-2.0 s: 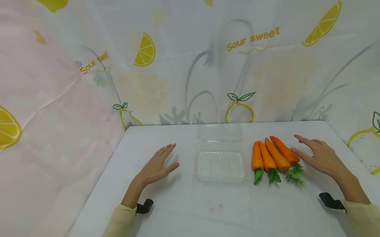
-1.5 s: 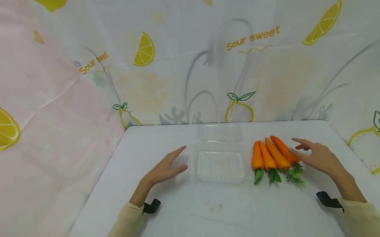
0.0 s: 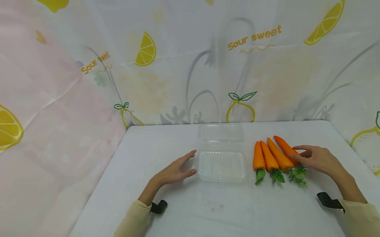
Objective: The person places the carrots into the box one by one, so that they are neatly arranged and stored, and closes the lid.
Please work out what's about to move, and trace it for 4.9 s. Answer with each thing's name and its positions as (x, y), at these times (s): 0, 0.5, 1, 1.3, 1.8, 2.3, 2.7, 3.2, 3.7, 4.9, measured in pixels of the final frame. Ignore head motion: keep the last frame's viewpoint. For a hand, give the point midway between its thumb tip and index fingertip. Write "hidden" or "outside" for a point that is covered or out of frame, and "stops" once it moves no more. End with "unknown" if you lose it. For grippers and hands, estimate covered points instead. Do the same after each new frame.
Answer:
orange carrot with feathery leaves: (289, 151) (288, 151) (289, 151) (290, 151) (290, 151) (290, 151) (293, 151) (294, 151) (298, 152) (302, 154)
right hand: (290, 154) (290, 155) (289, 164) (287, 166) (288, 166) (289, 169) (287, 168) (291, 167) (299, 162) (311, 157)

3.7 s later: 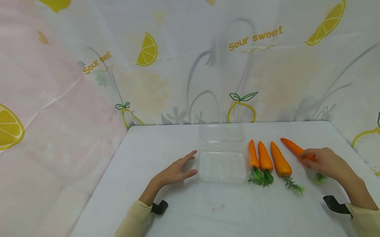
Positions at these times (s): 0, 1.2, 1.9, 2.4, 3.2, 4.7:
orange carrot with feathery leaves: (299, 152) (303, 154) (307, 158) (307, 159) (305, 159) (278, 152)
right hand: (300, 163) (312, 157) (312, 156) (311, 155) (306, 152) (274, 145)

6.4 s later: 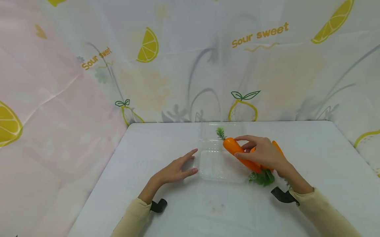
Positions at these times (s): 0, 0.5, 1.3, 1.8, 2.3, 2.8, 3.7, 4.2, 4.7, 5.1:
orange carrot with feathery leaves: (240, 153) (231, 156) (224, 167) (223, 171) stops
right hand: (233, 149) (223, 153) (216, 165) (214, 170) (215, 172) (216, 170) (235, 154) (250, 150) (264, 150) (272, 151)

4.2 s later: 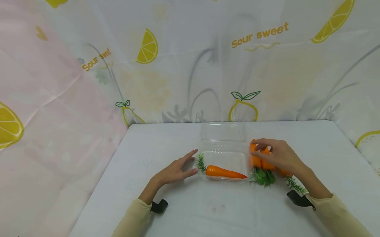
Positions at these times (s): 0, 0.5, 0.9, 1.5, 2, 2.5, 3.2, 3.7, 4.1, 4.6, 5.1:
plump orange carrot with feathery leaves: (284, 170) (284, 170) (284, 170) (284, 170) (284, 170) (284, 162) (288, 159) (290, 157) stops
right hand: (250, 150) (264, 151) (272, 151) (279, 156) (279, 162) (281, 163) (290, 162) (293, 160) (295, 160) stops

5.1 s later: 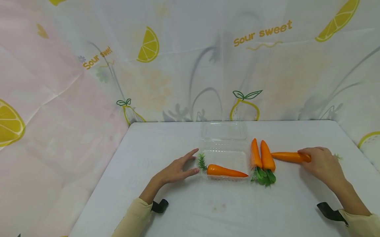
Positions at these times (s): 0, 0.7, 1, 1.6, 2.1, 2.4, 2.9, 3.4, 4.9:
plump orange carrot with feathery leaves: (296, 157) (298, 162) (299, 163) (300, 164) (299, 163) (299, 162) (302, 164) (302, 165) (292, 159)
right hand: (299, 159) (300, 161) (300, 162) (302, 162) (299, 154) (301, 154) (299, 154) (299, 155) (285, 150)

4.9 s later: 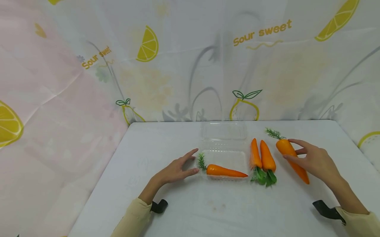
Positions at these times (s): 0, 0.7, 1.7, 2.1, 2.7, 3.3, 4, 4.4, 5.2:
plump orange carrot with feathery leaves: (292, 159) (281, 156) (263, 156) (256, 154) (248, 153) (240, 152) (231, 154) (227, 159) (227, 161)
right hand: (284, 150) (274, 146) (255, 146) (249, 146) (239, 145) (229, 145) (220, 151) (217, 156) (218, 161)

